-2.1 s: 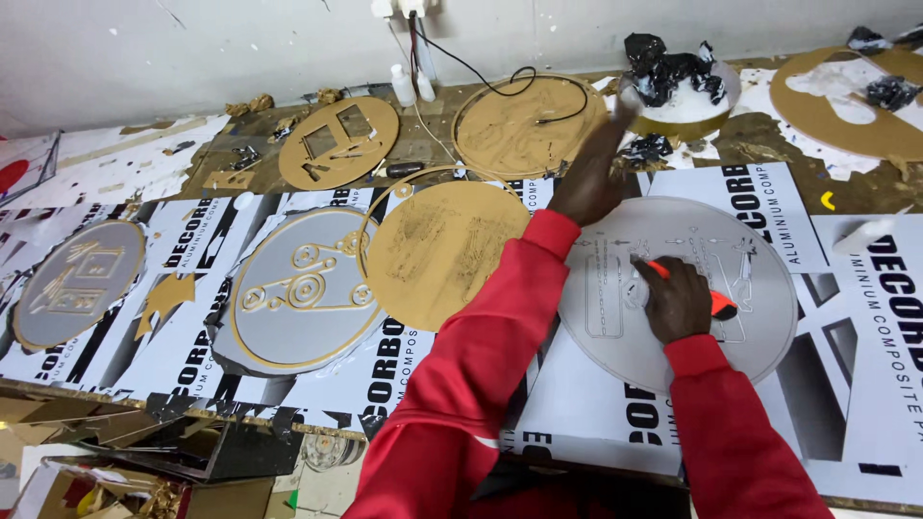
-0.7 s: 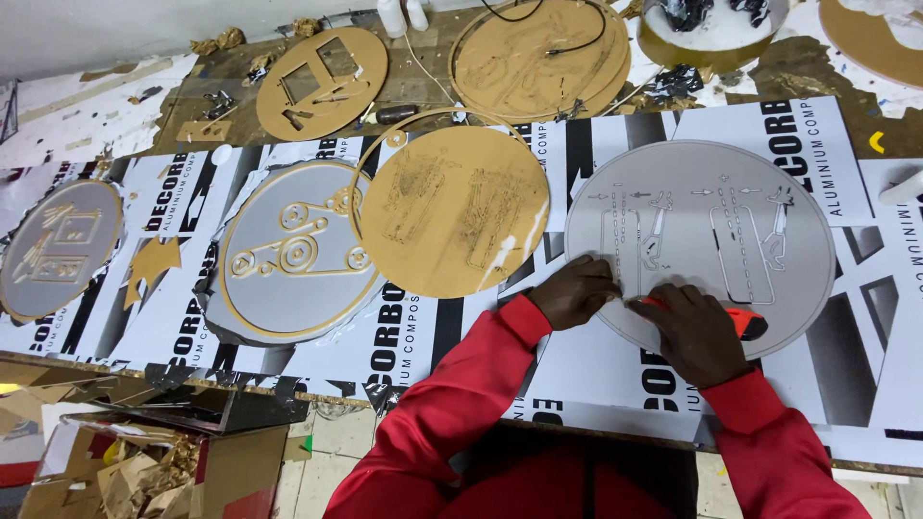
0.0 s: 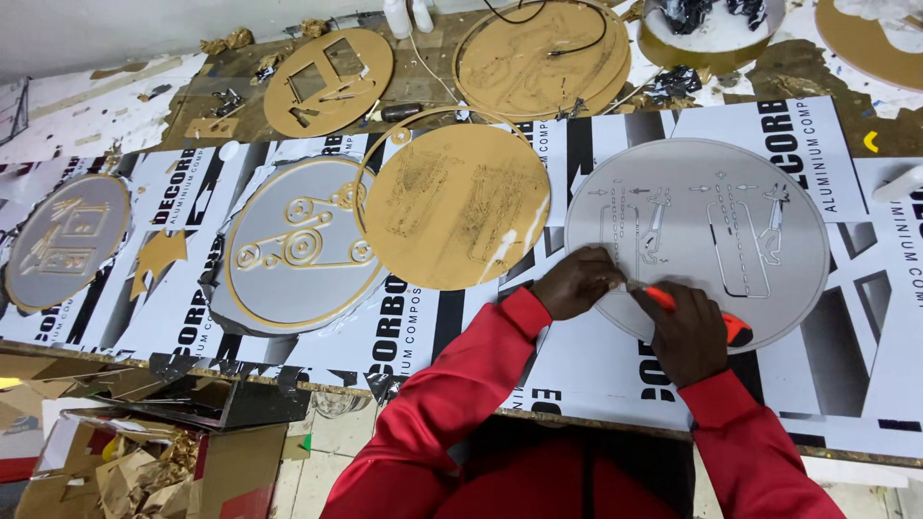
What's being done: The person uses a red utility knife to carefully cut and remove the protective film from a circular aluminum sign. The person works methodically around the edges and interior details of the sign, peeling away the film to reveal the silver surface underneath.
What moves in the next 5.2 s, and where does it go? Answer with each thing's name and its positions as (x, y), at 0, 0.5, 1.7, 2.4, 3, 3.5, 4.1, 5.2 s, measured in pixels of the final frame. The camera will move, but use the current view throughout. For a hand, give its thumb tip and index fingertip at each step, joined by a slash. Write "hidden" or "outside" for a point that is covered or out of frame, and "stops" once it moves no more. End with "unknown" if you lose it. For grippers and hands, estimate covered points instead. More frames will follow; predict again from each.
red utility knife: (692, 311) (680, 306) (694, 303) (691, 294) (692, 294) (692, 292) (681, 295) (688, 285)
left hand: (618, 282)/(621, 284) (614, 289)/(615, 286) (604, 283)/(623, 274) (577, 262)/(588, 258) (584, 270)/(600, 262) (599, 272)/(622, 249) (607, 267)/(625, 250) (601, 261)/(627, 235)
right hand: (657, 320)/(638, 286) (651, 316)/(626, 299) (650, 319)/(630, 289) (652, 299)/(625, 276) (647, 297)/(626, 275) (652, 305)/(627, 276) (649, 307)/(630, 273) (646, 294)/(628, 267)

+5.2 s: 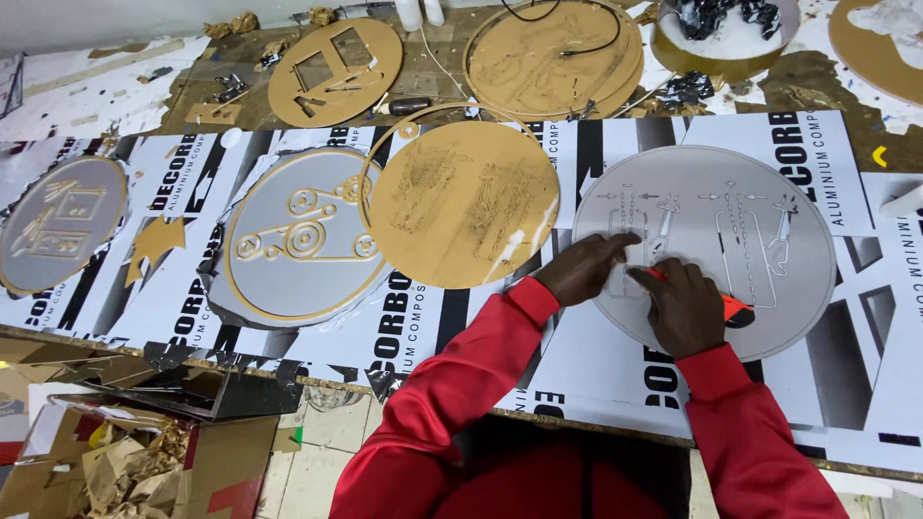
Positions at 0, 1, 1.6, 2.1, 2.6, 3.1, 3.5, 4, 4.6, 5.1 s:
red utility knife: (695, 293) (685, 292) (696, 283) (689, 282) (675, 281) (691, 278) stops
left hand: (610, 265)/(638, 240) (575, 242)/(586, 228) (611, 258)/(621, 254) (610, 260)/(623, 253) (593, 249)/(603, 239) (588, 245)/(603, 234) (601, 255)/(638, 219) (606, 253)/(635, 220) (609, 252)/(633, 230) (609, 250)/(629, 224)
right hand: (653, 300)/(636, 272) (653, 297)/(632, 268) (650, 288)/(635, 264) (651, 292)/(633, 259) (644, 294)/(622, 260) (649, 284)/(634, 254) stops

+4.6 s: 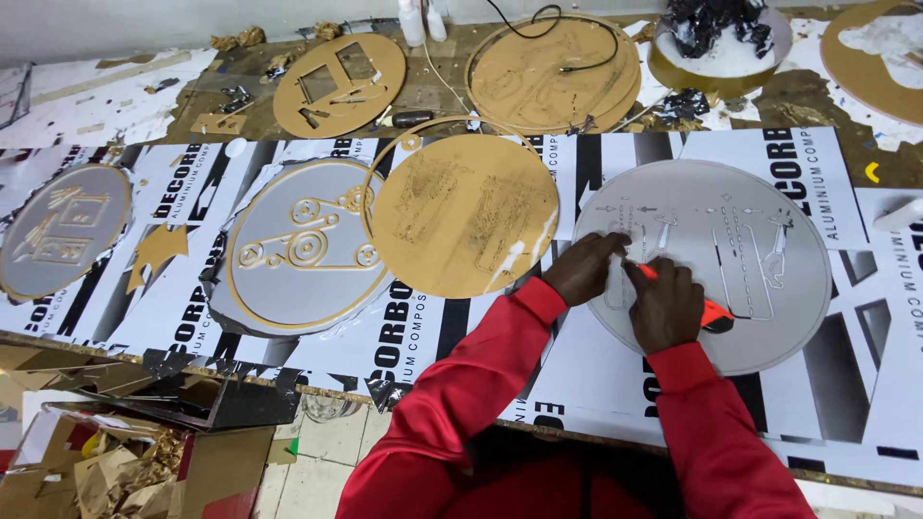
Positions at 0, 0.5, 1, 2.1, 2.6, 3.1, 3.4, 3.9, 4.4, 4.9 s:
left hand: (606, 264)/(630, 242) (606, 262)/(625, 237) (606, 266)/(629, 237) (607, 261)/(622, 242) (583, 244)/(597, 226) (582, 251)/(598, 231) (609, 259)/(630, 240) (609, 254)/(628, 237) (585, 251)/(606, 236) (609, 263)/(637, 237)

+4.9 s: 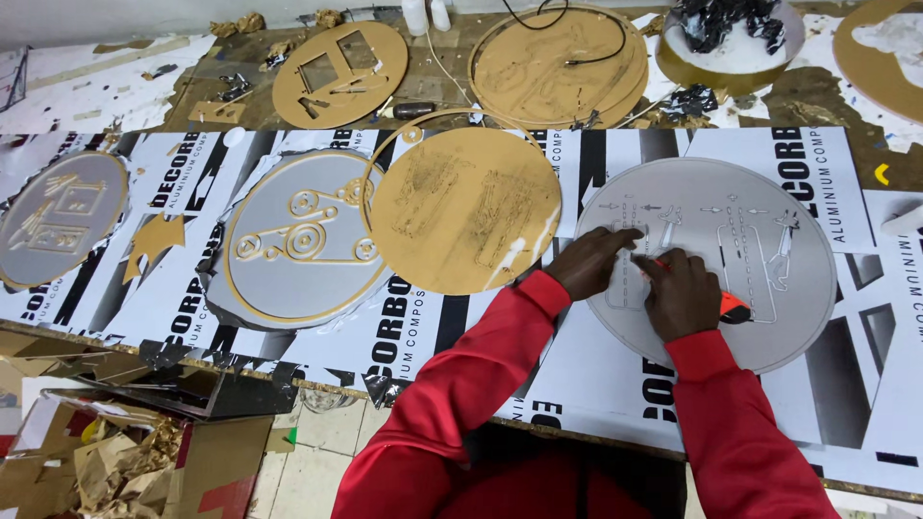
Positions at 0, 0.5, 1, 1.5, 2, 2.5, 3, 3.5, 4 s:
red utility knife: (698, 287) (688, 286) (674, 286) (709, 264) (640, 260) (630, 255) (629, 244) (616, 256) (615, 253)
left hand: (611, 261)/(640, 236) (611, 257)/(639, 238) (573, 236)/(589, 215) (564, 224)/(583, 219) (609, 247)/(595, 169) (613, 260)/(603, 179) (590, 249)/(575, 178) (603, 252)/(591, 180) (521, 183)/(552, 168)
right hand: (656, 282)/(647, 264) (649, 292)/(638, 256) (647, 283)/(640, 254) (708, 272)/(717, 241) (614, 261)/(628, 221) (595, 254)/(595, 246) (600, 245)/(597, 234) (593, 244)/(593, 236) (601, 250)/(594, 231)

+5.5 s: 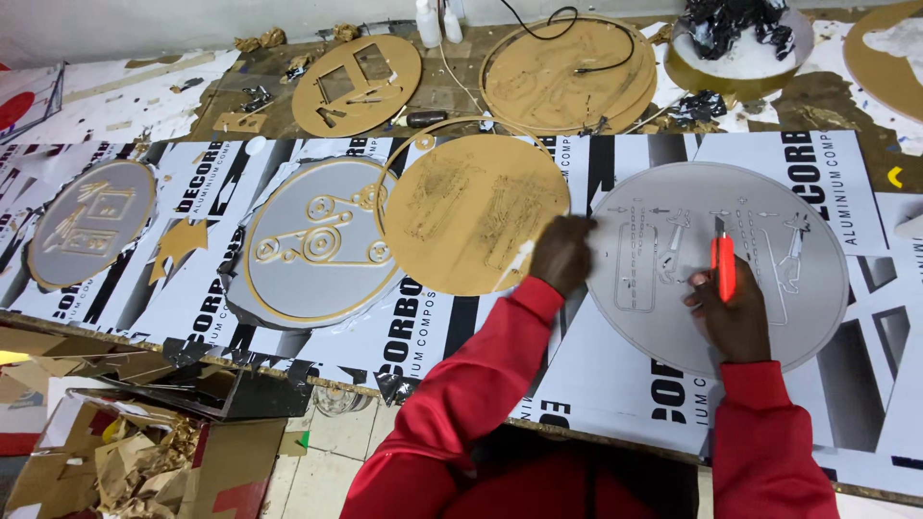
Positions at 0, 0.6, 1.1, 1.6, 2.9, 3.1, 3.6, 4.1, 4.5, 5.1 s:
red utility knife: (724, 264) (714, 269) (714, 267) (711, 267) (710, 268) (681, 281) (661, 278) stops
left hand: (575, 246)/(596, 220) (617, 297)/(613, 251) (609, 280)/(641, 250) (623, 277)/(641, 256) (584, 247)/(608, 227) (614, 247)/(636, 221) (626, 257)/(650, 221) (624, 256)/(649, 221) (620, 257)/(653, 227) (612, 247)/(637, 220)
right hand: (698, 275)/(708, 251) (691, 281)/(700, 259) (693, 278)/(696, 267) (691, 279)/(703, 262) (693, 278)/(716, 240) (670, 287)/(677, 250) (661, 287)/(655, 257) (659, 286)/(656, 256) (656, 286)/(655, 255) (655, 294)/(652, 267)

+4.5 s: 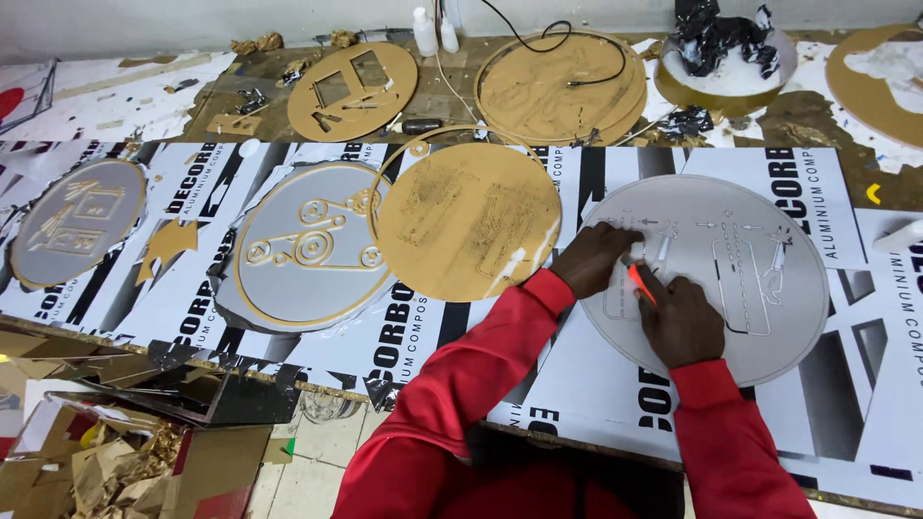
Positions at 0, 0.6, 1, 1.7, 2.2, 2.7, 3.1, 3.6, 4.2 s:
red utility knife: (642, 284) (644, 287) (643, 283) (637, 282) (651, 294) (655, 295) (654, 292) (657, 275) (657, 271)
left hand: (609, 263)/(640, 234) (600, 253)/(625, 226) (608, 264)/(634, 234) (609, 258)/(635, 230) (589, 251)/(620, 227) (623, 267)/(634, 235) (592, 241)/(594, 233) (556, 244)/(581, 223) (594, 249)/(605, 245)
right hand: (643, 291)/(642, 262) (642, 299)/(639, 273) (643, 293)/(641, 270) (638, 293)/(639, 264) (647, 306)/(644, 274) (658, 292)/(641, 268) (656, 291)/(640, 264) (657, 286)/(651, 254) (659, 283)/(643, 247)

